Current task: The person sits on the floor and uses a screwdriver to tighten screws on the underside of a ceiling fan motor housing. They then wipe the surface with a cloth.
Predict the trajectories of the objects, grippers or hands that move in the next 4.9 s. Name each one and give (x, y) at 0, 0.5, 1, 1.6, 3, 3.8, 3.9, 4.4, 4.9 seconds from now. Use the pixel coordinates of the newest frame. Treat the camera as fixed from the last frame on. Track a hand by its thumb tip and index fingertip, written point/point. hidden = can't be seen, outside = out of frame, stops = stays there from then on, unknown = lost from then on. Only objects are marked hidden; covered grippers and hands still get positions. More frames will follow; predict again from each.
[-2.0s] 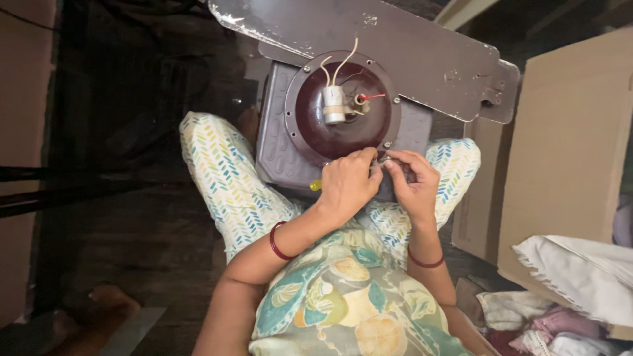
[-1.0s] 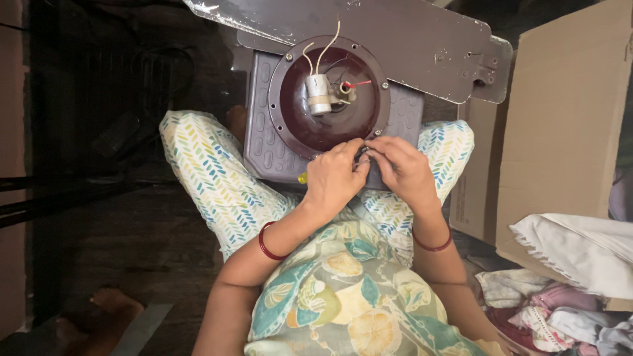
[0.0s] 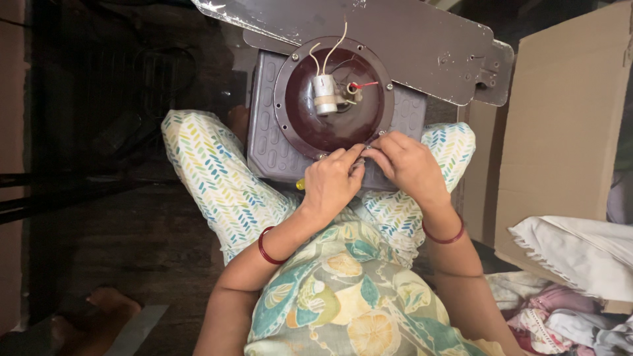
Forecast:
left hand: (361, 165)/(362, 143) (362, 163)/(362, 146) (362, 163)/(361, 145) (363, 161)/(360, 144) (361, 158)/(351, 160) stops
right hand: (368, 154)/(375, 147) (381, 157)/(366, 142) (370, 153)/(373, 144) (378, 155)/(371, 142) (374, 152)/(378, 128) (377, 156)/(392, 132) (373, 149)/(390, 121) (370, 148)/(409, 128) (376, 156)/(404, 135)

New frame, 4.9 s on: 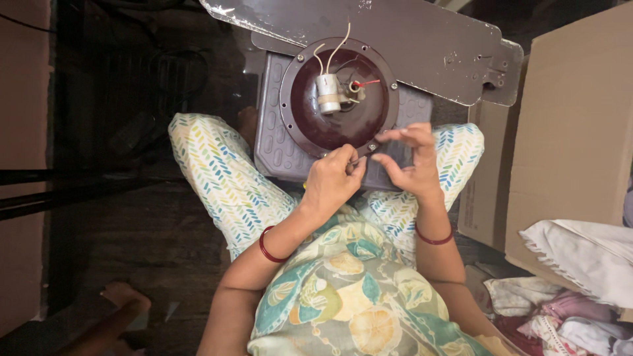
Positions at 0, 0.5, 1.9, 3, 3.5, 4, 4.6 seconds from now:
yellow-handled screwdriver: (305, 186) (283, 182) (285, 130) (276, 134) (279, 110) (285, 119) hidden
small silver screw: (372, 146) (373, 149) (364, 149) (366, 147) (366, 147) (372, 140) (377, 129)
left hand: (362, 160)/(351, 160) (351, 166)/(335, 156) (316, 169)/(280, 80) (310, 165)/(275, 83) (307, 163)/(280, 62) (319, 161)/(278, 66) (306, 148)/(273, 76)
right hand: (377, 156)/(404, 135) (377, 152)/(392, 129) (370, 153)/(388, 136) (368, 150)/(402, 154) (371, 150)/(379, 137) (378, 140)/(405, 149) (405, 130)/(416, 136)

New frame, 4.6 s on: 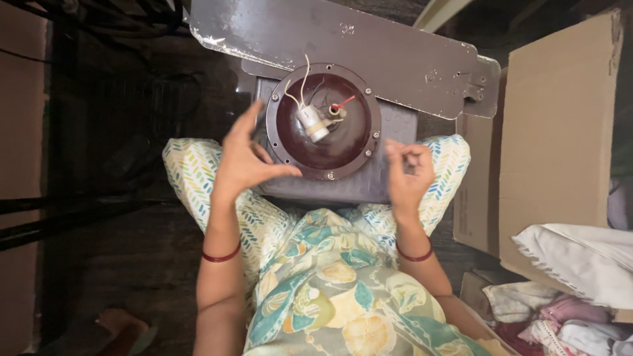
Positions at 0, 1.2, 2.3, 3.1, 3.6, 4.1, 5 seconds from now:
yellow-handled screwdriver: hidden hidden (260, 176) (256, 200) stops
small silver screw: hidden (380, 155) (283, 154) (277, 157) hidden hidden hidden
left hand: (295, 173)/(259, 106) (320, 183)/(314, 179) (282, 172)/(264, 134) (274, 152)/(277, 140) stops
right hand: (392, 149)/(402, 153) (385, 162)/(383, 150) (306, 170)/(285, 152) (294, 170)/(280, 153) (299, 170)/(278, 153) (296, 170)/(286, 160) (286, 167)/(288, 158)

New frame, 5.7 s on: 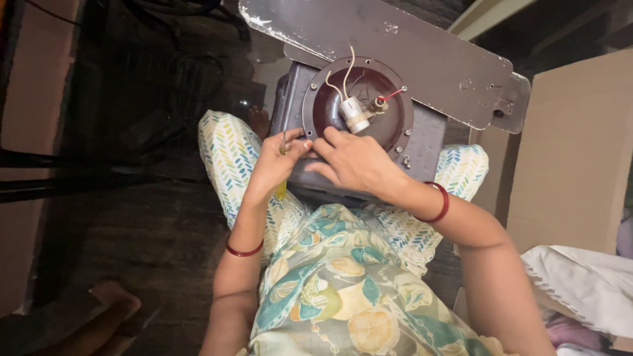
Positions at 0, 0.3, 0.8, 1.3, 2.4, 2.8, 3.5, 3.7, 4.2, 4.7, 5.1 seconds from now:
left hand: (307, 143)/(307, 130) (307, 143)/(309, 131) (306, 143)/(306, 130) (306, 142)/(309, 130) (306, 144)/(306, 130) (306, 145)/(304, 130) (305, 145)/(304, 131) (306, 145)/(305, 130) (307, 144)/(305, 130) (309, 144)/(307, 128) (367, 193)/(364, 181)
right hand: (315, 167)/(322, 148) (330, 156)/(320, 143) (331, 159)/(317, 146) (317, 163)/(330, 150) (319, 161)/(326, 150) (319, 158)/(322, 145) (332, 163)/(320, 149) (330, 161)/(323, 150) (316, 156)/(320, 156) (412, 166)/(418, 150) (414, 161)/(414, 154)

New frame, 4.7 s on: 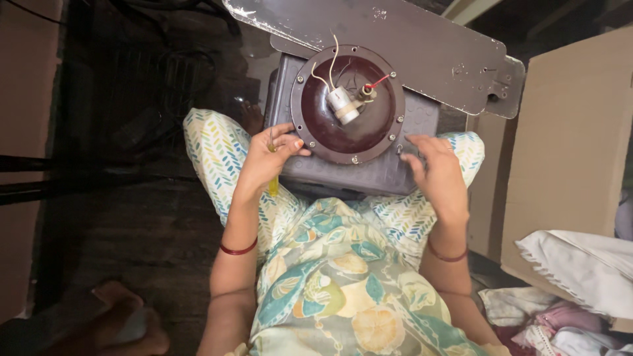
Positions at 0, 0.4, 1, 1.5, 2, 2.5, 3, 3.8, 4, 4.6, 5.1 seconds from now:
small silver screw: (401, 152) (400, 149) (406, 156) (294, 122) (292, 123) (289, 125) (287, 126) hidden hidden hidden hidden
left hand: (298, 139)/(296, 123) (358, 186)/(354, 174) (369, 173)/(363, 163) (287, 138)/(288, 122) (286, 140)/(288, 123) (293, 147)/(289, 123) (292, 147)/(290, 123) (293, 147)/(291, 124) (294, 148)/(288, 124) (293, 147)/(287, 122) (292, 147)/(290, 129)
right hand: (402, 157)/(408, 140) (404, 151)/(404, 144) (408, 161)/(407, 151) (310, 143)/(299, 121) (299, 140)/(288, 122) (297, 143)/(294, 129) (293, 138)/(289, 115) (296, 133)/(298, 125) (301, 139)/(296, 120) (283, 133)/(297, 127) (283, 133)/(300, 128)

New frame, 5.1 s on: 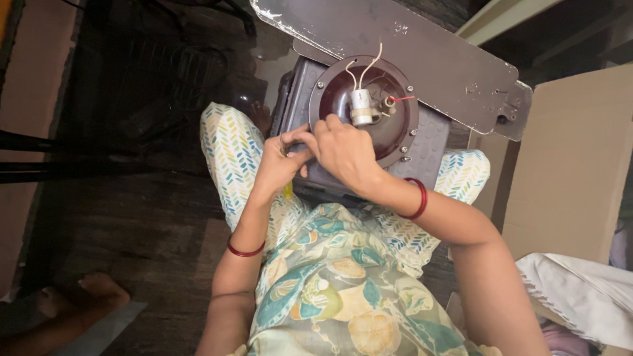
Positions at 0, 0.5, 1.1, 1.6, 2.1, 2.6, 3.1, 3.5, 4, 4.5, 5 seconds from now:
right hand: (307, 136)/(325, 133) (302, 137)/(323, 132) (305, 139)/(320, 131) (308, 135)/(318, 130) (315, 138)/(318, 130) (319, 147)/(317, 136) (314, 136)/(320, 130) (325, 149)/(321, 137) (307, 146)/(321, 133) (322, 142)/(317, 128) (315, 144)/(315, 135)

